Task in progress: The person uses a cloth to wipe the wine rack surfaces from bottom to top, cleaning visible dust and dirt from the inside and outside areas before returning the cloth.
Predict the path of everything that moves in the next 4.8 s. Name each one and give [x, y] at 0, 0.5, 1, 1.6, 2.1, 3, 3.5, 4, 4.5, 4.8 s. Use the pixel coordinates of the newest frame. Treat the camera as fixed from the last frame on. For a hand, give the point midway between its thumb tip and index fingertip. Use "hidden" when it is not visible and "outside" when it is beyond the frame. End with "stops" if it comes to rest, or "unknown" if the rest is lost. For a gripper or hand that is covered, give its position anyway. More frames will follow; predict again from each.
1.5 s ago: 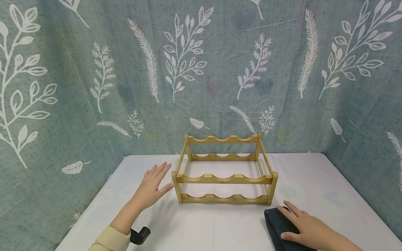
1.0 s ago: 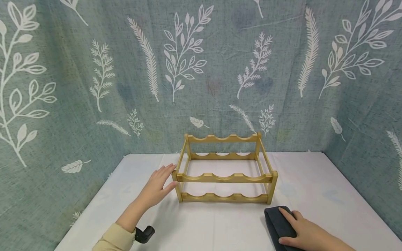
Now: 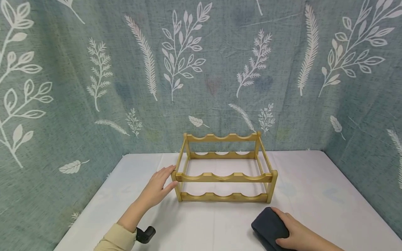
dark blue folded cloth: [273, 229] [257, 223] [237, 219] [237, 219] [205, 208] [217, 206] [244, 209] [270, 211] [247, 209] [211, 210]
right hand: [263, 224] [240, 211] [220, 208] [224, 211] [196, 204] [208, 202] [235, 203] [260, 204] [237, 205] [203, 206]

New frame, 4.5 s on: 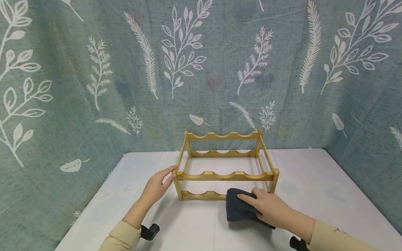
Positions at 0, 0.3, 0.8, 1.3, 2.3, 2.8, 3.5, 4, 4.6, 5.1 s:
dark blue folded cloth: [247, 208] [212, 208] [203, 205] [229, 208] [271, 210] [276, 211] [283, 199] [287, 191] [281, 207] [283, 198]
right hand: [238, 204] [204, 204] [195, 201] [222, 202] [263, 205] [267, 207] [276, 195] [281, 187] [273, 202] [275, 193]

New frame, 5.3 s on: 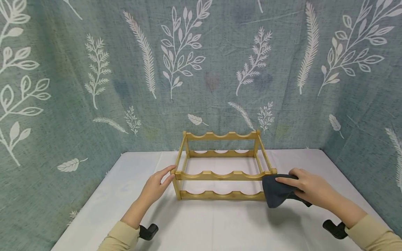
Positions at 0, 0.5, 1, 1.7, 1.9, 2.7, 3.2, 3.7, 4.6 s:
dark blue folded cloth: [283, 190] [280, 195] [277, 206] [198, 191] [189, 190] [229, 189] [260, 192] [266, 196] [226, 187]
right hand: [277, 186] [273, 192] [269, 200] [193, 187] [183, 185] [224, 185] [254, 188] [260, 192] [222, 183]

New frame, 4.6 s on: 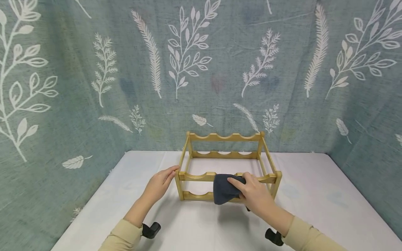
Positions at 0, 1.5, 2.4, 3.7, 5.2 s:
dark blue folded cloth: [231, 189] [207, 190] [181, 192] [186, 203] [278, 168]
right hand: [226, 185] [203, 187] [176, 189] [181, 195] [271, 163]

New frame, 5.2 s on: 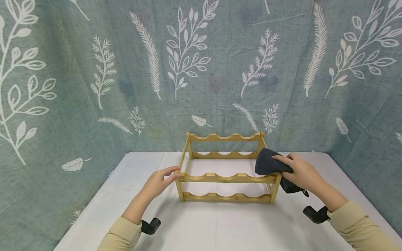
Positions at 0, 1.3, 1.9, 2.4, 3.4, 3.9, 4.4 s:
dark blue folded cloth: [278, 168] [286, 182] [296, 194] [237, 175] [217, 176] [227, 177] [239, 179]
wooden wine rack: [227, 169] [231, 178] [234, 188] stops
left hand: [173, 170] [173, 183] [172, 195] stops
right hand: [271, 163] [277, 179] [284, 191] [226, 169] [209, 171] unknown

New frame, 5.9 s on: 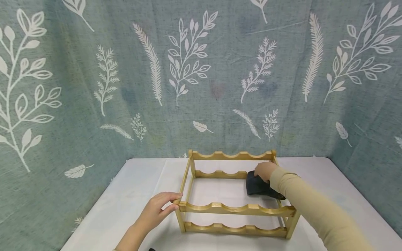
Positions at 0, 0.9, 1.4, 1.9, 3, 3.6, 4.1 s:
dark blue folded cloth: [263, 185] [205, 167] [227, 168] [257, 167] [210, 166] [258, 166] [273, 144]
right hand: [254, 179] [198, 161] [219, 161] [249, 158] [204, 159] [250, 156] [267, 137]

